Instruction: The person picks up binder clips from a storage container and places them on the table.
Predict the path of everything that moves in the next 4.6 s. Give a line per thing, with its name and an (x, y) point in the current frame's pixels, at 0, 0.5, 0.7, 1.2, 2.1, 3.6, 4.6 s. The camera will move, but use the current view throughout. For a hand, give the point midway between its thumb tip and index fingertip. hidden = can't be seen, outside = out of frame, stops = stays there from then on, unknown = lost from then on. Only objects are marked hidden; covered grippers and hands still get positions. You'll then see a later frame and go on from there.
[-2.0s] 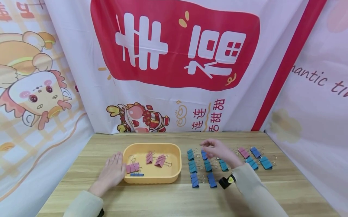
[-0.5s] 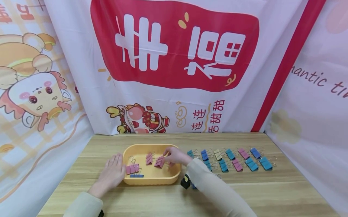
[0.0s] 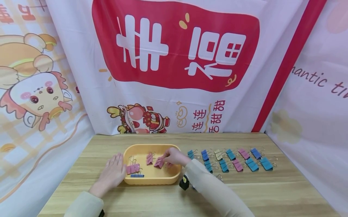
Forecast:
pink binder clip: (159, 162) (161, 162) (161, 159) (164, 158) (189, 159) (226, 174) (228, 180)
right hand: (160, 160) (161, 159) (163, 157) (169, 152) (193, 153) (230, 163) (232, 170)

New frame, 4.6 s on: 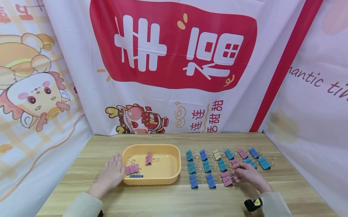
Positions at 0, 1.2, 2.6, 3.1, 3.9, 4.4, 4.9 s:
pink binder clip: (148, 159) (148, 159) (148, 159) (148, 159) (154, 162) (161, 158) (173, 152)
right hand: (230, 169) (200, 140) (152, 149) (149, 156) (151, 156) (160, 149) (173, 143)

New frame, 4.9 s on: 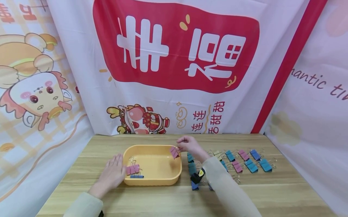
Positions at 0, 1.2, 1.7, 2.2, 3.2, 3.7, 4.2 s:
pink binder clip: (175, 153) (204, 151) (218, 155) (234, 163) (245, 178) stops
right hand: (175, 144) (207, 143) (222, 146) (237, 155) (248, 170) (251, 163) (234, 145)

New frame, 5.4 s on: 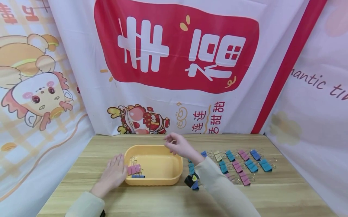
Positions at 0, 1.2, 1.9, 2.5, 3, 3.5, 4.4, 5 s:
blue binder clip: (138, 177) (138, 177) (138, 176) (151, 176) (162, 168) (177, 163) (207, 156) (229, 157)
right hand: (161, 143) (135, 168) (134, 171) (146, 167) (160, 157) (176, 153) (208, 146) (231, 148)

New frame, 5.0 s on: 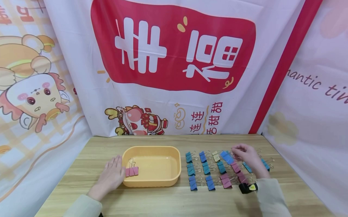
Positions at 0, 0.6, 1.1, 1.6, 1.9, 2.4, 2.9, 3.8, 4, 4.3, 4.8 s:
blue binder clip: (227, 157) (246, 164) (256, 172) (257, 178) stops
right hand: (229, 148) (247, 155) (258, 165) (260, 172) (260, 173) (261, 165) (241, 143) (173, 135) (162, 138) (149, 143) (134, 153)

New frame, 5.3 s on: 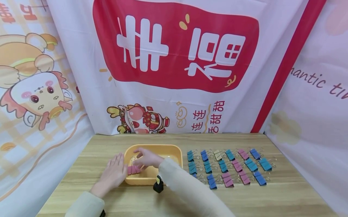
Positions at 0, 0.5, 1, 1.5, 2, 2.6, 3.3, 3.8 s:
pink binder clip: (134, 169) (134, 170) (134, 174) (138, 173) (144, 166) (167, 154) (206, 141) (235, 143)
right hand: (130, 158) (132, 159) (132, 167) (137, 165) (143, 158) (167, 146) (208, 134) (236, 136)

